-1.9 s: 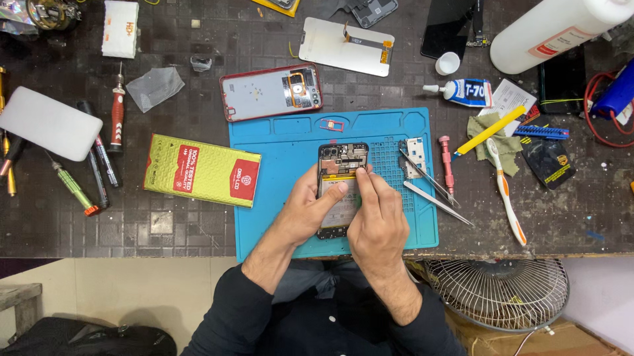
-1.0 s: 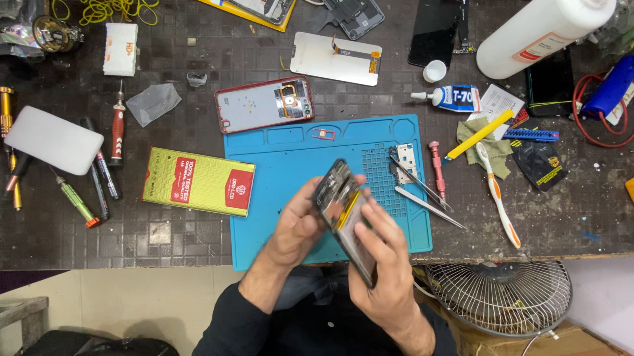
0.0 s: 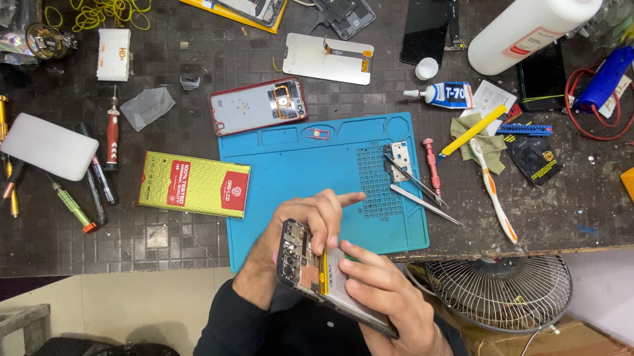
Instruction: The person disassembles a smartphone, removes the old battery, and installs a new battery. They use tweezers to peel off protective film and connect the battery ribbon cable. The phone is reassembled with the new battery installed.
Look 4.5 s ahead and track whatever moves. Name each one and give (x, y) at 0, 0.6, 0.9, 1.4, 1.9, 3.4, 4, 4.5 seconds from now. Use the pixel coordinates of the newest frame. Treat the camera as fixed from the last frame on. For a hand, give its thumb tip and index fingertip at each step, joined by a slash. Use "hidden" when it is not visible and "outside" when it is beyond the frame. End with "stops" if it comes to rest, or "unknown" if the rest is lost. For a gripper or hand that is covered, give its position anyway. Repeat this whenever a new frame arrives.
opened black smartphone: (336, 278) (338, 280) (338, 278) (338, 278) (357, 210) (344, 184) stops
silver tweezers: (425, 204) (425, 204) (425, 204) (425, 204) (425, 204) (425, 204) (420, 208) (500, 203)
left hand: (326, 256)/(314, 250) (323, 261)/(314, 248) (329, 252)/(313, 247) (331, 247)/(316, 238) (333, 191)/(351, 185) (335, 148)/(358, 163) (343, 154)/(358, 157) (346, 158)/(360, 152)
right hand: (350, 297)/(352, 284) (356, 296)/(356, 284) (353, 297)/(355, 283) (352, 296)/(356, 283) (364, 240)/(370, 213) (394, 218)/(410, 198) (423, 217)/(428, 210) (498, 207)/(502, 194)

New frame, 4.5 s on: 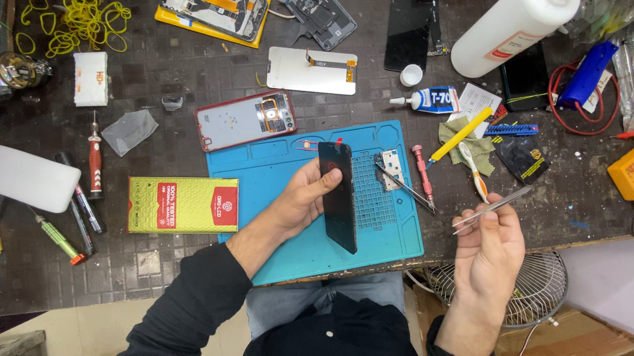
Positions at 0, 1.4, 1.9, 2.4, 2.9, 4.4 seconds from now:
silver tweezers: (492, 208) (414, 203) (418, 205) (418, 203) (417, 202) (412, 199)
left hand: (336, 172)/(350, 164) (339, 177)/(355, 174) stops
right hand: (490, 212)/(493, 198) (394, 199)/(406, 188) (388, 205)/(403, 195) (386, 203)/(401, 195) stops

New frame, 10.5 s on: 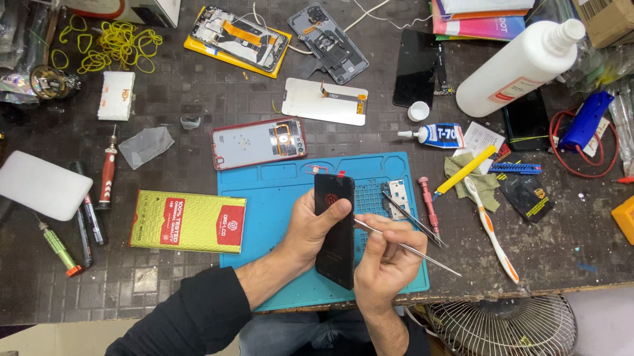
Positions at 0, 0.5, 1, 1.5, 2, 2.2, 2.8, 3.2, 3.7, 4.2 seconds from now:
opened black smartphone: (334, 230) (333, 232) (332, 224) (336, 216) (339, 226) (337, 226) (340, 224) (343, 222) (351, 220) (336, 245)
silver tweezers: (407, 247) (405, 250) (416, 247) (373, 219) (377, 220) (372, 225) (376, 218) (378, 225) (381, 285) (360, 298)
left hand: (345, 202)/(346, 200) (344, 204)/(345, 202) (336, 194)/(340, 189) (325, 188)/(340, 180) (324, 196)/(338, 189) (322, 196)/(337, 189) (324, 193)/(339, 187) (327, 192)/(340, 184) (337, 205)/(337, 199) (318, 218)/(323, 209)
right hand: (374, 231)/(389, 231) (373, 233)/(387, 234) (390, 241)/(395, 236) (353, 229)/(348, 217) (360, 236)/(352, 219) (358, 237)/(350, 218) (360, 234)/(352, 213) (362, 235)/(358, 223) (354, 255)/(371, 241) (353, 263)/(360, 251)

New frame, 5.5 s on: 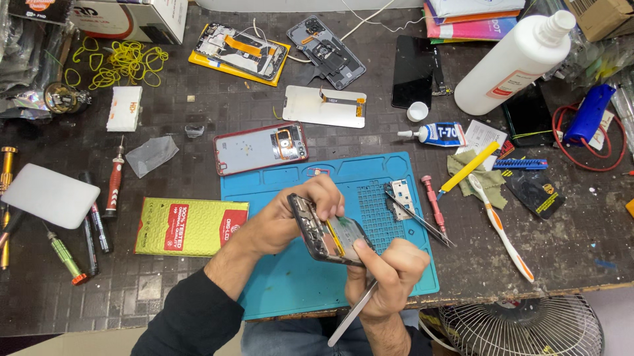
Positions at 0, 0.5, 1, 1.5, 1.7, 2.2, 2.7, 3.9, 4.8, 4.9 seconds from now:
opened black smartphone: (334, 233) (332, 234) (344, 213) (328, 206) (328, 205) (334, 218) (345, 228) (340, 226) (344, 227) (345, 227)
silver tweezers: (359, 307) (361, 310) (359, 300) (354, 299) (383, 276) (394, 253) stops
left hand: (319, 232)/(319, 221) (316, 227)/(321, 220) (330, 221)/(355, 182) (317, 181)/(354, 170) (314, 179)/(359, 177) (345, 203)/(362, 199) (350, 230)/(367, 220) (354, 213)/(358, 214) (357, 218)/(362, 211) (358, 220)/(363, 213)
right hand: (345, 257)/(360, 243) (345, 261)/(360, 246) (350, 240)/(365, 229) (330, 264)/(349, 242) (375, 243)/(395, 233) (382, 269)/(391, 223) (361, 213)/(364, 205) (367, 222)/(368, 215) (374, 217)/(374, 214) (376, 217)/(374, 214)

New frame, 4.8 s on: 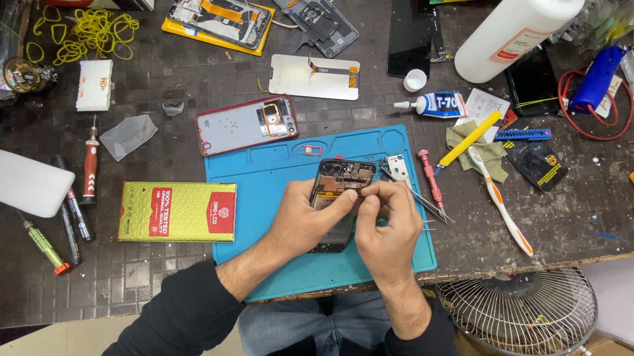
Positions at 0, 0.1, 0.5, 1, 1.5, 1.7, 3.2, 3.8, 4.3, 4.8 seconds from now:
opened black smartphone: (338, 205) (339, 205) (339, 204) (343, 208) (342, 206) (336, 206) (317, 246) (322, 219) (319, 211) (317, 198)
left hand: (351, 195)/(357, 188) (353, 197)/(358, 190) (350, 195)/(357, 188) (354, 202)/(358, 200) (354, 198)/(359, 191) (353, 186)/(358, 179) (344, 231)/(350, 225) (338, 192)/(345, 182) (330, 182)/(330, 162) (318, 194)/(332, 164)
right hand: (370, 194)/(369, 191) (372, 193)/(369, 191) (368, 196)/(376, 178) (367, 194)/(369, 182) (368, 192)/(371, 181) (371, 198)/(374, 176) (359, 250)/(353, 234) (373, 232)/(390, 190) (342, 248)/(364, 193) (337, 231)/(342, 191)

